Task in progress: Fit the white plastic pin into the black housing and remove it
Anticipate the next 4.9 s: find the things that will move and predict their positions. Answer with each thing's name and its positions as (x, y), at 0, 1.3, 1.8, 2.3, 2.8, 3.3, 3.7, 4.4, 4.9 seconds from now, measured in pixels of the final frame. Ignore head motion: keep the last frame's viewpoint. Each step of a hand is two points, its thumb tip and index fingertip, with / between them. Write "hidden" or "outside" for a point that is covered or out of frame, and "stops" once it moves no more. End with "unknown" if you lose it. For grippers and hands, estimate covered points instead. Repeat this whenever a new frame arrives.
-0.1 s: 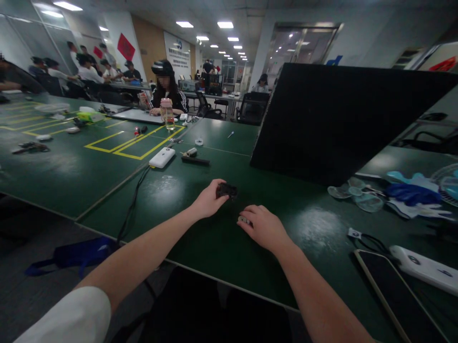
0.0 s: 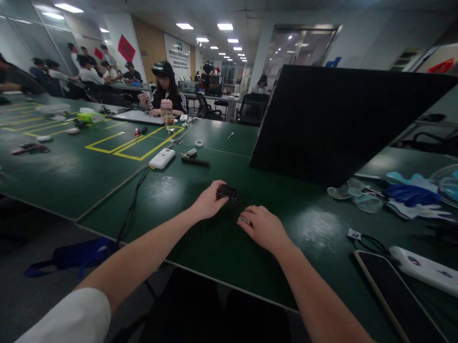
black plastic housing: (228, 192) (234, 205) (229, 197) (234, 202) (236, 205) (235, 204) (233, 206) (233, 210) (234, 211)
white plastic pin: hidden hidden hidden (251, 201) (258, 202) (248, 205) (231, 204) (239, 211) (244, 213)
small white round gear: (244, 219) hidden (234, 199) (235, 201) (238, 206) (239, 205) hidden hidden hidden
left hand: (227, 198)/(226, 184) (239, 216)/(240, 201) (231, 203)/(229, 190) (234, 208)/(233, 193) (237, 212)/(236, 198) (238, 213)/(237, 199) (232, 213)/(232, 200) (237, 219)/(239, 205) (239, 219)/(239, 206)
right hand: (241, 221)/(240, 217) (247, 212)/(238, 210) (253, 216)/(243, 210) (254, 205)/(248, 202) (259, 199)/(254, 199) (249, 206)/(246, 201) (316, 196)/(285, 193) (240, 212)/(240, 211) (240, 212)/(243, 218)

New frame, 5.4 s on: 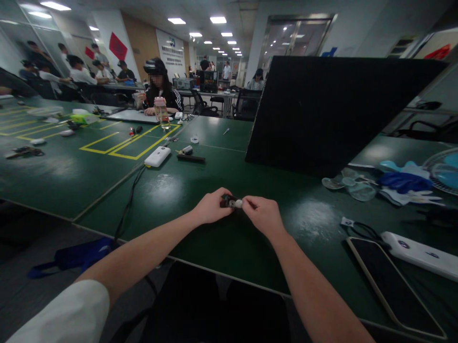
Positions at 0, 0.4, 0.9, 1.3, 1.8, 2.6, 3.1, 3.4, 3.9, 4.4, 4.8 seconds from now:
black plastic housing: (228, 201) (229, 201) (176, 181) (163, 182) (188, 171) (243, 188) (225, 189) (232, 199) (231, 202) (230, 197) (229, 198)
white plastic pin: (239, 203) (239, 202) (185, 181) (170, 184) (198, 196) (255, 222) hidden hidden hidden (252, 196) (253, 200)
small white round gear: (232, 203) (232, 202) (179, 182) hidden hidden (243, 218) (242, 211) (246, 201) (236, 202) (231, 196) (229, 198)
left hand: (233, 210)/(232, 197) (233, 209)/(232, 196) (179, 188)/(180, 175) (160, 182)/(169, 175) (192, 172)/(185, 167) (245, 190)/(244, 180) (224, 194)/(226, 181) (229, 204)/(231, 191) (234, 210)/(237, 196) (229, 202)/(229, 190) (228, 203)/(228, 190)
right hand: (242, 202)/(240, 208) (297, 184)/(271, 186) (301, 185)/(272, 184) (301, 185)/(273, 185) (304, 186)/(273, 184) (285, 186)/(272, 189) (241, 213)/(236, 209) (247, 203)/(241, 198) (241, 200)/(236, 196) (258, 202)/(253, 189) (251, 202)/(250, 194)

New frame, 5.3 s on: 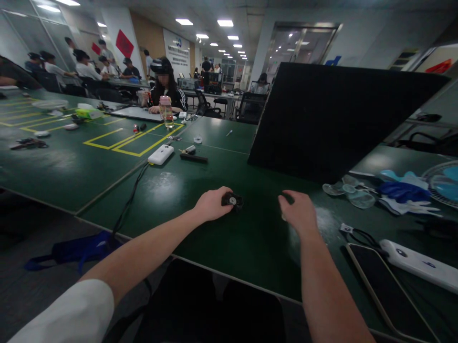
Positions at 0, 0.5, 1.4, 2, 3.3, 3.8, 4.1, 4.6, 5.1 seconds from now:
black plastic housing: (232, 200) (232, 202) (232, 202) (230, 200) (183, 168) (258, 201) (271, 206) (223, 183) (232, 199)
white plastic pin: (283, 217) (276, 215) (243, 202) (242, 201) (191, 184) (191, 184) (191, 184) hidden hidden
small white round gear: (233, 200) (234, 203) (236, 202) (234, 201) (182, 186) (206, 196) (220, 201) (245, 211) (241, 197)
left hand: (231, 206)/(233, 192) (233, 207)/(234, 194) (236, 208)/(236, 194) (236, 206)/(234, 192) (183, 167)/(178, 163) (260, 207)/(256, 194) (271, 208)/(267, 195) (225, 189)/(222, 176) (231, 204)/(232, 191)
right hand: (277, 198)/(281, 195) (276, 207)/(279, 205) (245, 202)/(245, 200) (301, 190)/(275, 192) (292, 188)/(265, 191) (324, 195)/(290, 192) (322, 194)/(288, 192) (240, 212)/(241, 208) (247, 202)/(241, 197)

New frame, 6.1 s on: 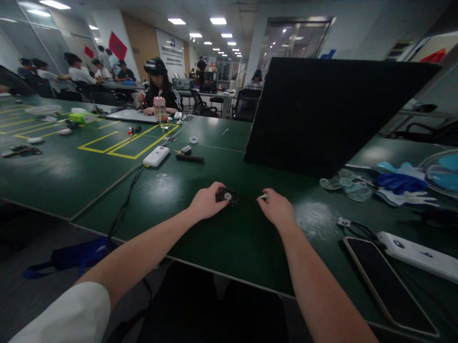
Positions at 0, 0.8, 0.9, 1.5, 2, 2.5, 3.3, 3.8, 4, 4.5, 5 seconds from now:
black plastic housing: (227, 196) (227, 198) (227, 199) (228, 197) (227, 197) (228, 197) (169, 177) (157, 174) (161, 167) (204, 173) (259, 199)
white plastic pin: (263, 196) (250, 193) (243, 194) (242, 197) (238, 197) (238, 198) (178, 178) stops
small white round gear: (228, 196) (230, 199) (231, 200) (232, 199) (231, 198) (231, 199) (190, 190) (168, 185) stops
left hand: (227, 201)/(225, 189) (230, 204)/(228, 191) (231, 205)/(229, 192) (232, 205)/(230, 192) (232, 204)/(230, 192) (231, 205)/(229, 193) (171, 182)/(171, 170) (158, 178)/(160, 167) (165, 168)/(156, 162) (207, 176)/(201, 168) (262, 207)/(257, 193)
right hand: (259, 199)/(262, 192) (251, 192)/(250, 190) (245, 193)/(244, 190) (244, 194)/(242, 192) (253, 190)/(251, 187) (301, 188)/(280, 188) (303, 186)/(277, 185) (307, 187)/(279, 185) (306, 187)/(279, 184) (309, 188)/(280, 185) (313, 189)/(284, 185)

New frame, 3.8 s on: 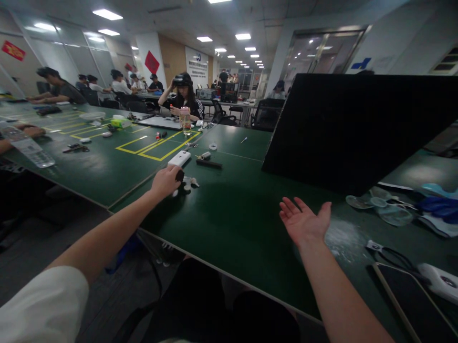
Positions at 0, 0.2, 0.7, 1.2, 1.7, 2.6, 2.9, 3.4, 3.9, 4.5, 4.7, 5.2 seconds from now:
black plastic housing: (180, 176) (183, 170) (222, 179) (276, 210) (234, 186) (241, 206) stops
white plastic pin: (195, 182) (195, 182) (195, 182) (195, 182) (195, 182) (195, 182) (195, 182) (195, 182) (262, 209) (257, 212) stops
small white round gear: (188, 187) (188, 187) (188, 187) (188, 187) (188, 187) (249, 206) (250, 210) (244, 205) (245, 208) (247, 209) stops
left hand: (180, 180)/(183, 170) (187, 172)/(179, 166) (225, 182)/(220, 174) (279, 218)/(275, 204) (237, 188)/(233, 180) (244, 213)/(245, 199) (247, 216)/(248, 202) (243, 209)/(241, 196) (244, 212)/(244, 199) (246, 213)/(246, 201) stops
right hand: (330, 203)/(299, 198) (329, 203)/(299, 197) (333, 205)/(300, 198) (337, 206)/(304, 199) (252, 219)/(253, 213) (255, 209)/(249, 203) (255, 207)/(252, 205) (275, 223)/(285, 226) (263, 211)/(261, 205) (258, 211)/(256, 210) (255, 212)/(254, 211) (306, 199)/(278, 197)

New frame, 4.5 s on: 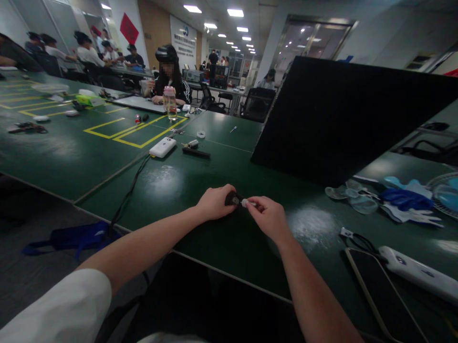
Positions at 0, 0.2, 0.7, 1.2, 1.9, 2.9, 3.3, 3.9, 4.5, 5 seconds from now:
black plastic housing: (233, 199) (234, 200) (233, 199) (227, 196) (177, 173) (212, 169) (257, 205) (224, 176) (231, 197) (236, 197)
white plastic pin: (245, 203) (244, 204) (245, 202) (238, 200) (186, 178) hidden hidden hidden hidden (266, 227)
left hand: (236, 205)/(236, 193) (237, 208)/(237, 194) (236, 208)/(236, 193) (229, 204)/(229, 190) (174, 179)/(186, 170) (217, 174)/(212, 165) (262, 213)/(259, 198) (226, 180)/(221, 169) (234, 204)/(234, 190) (234, 203)/(234, 189)
right hand: (248, 204)/(246, 202) (245, 204)/(244, 203) (296, 191)/(267, 189) (316, 198)/(279, 187) (310, 195)/(281, 191) (315, 195)/(284, 190) (322, 196)/(289, 190) (230, 207)/(236, 200) (240, 200)/(237, 197) (260, 212)/(259, 201)

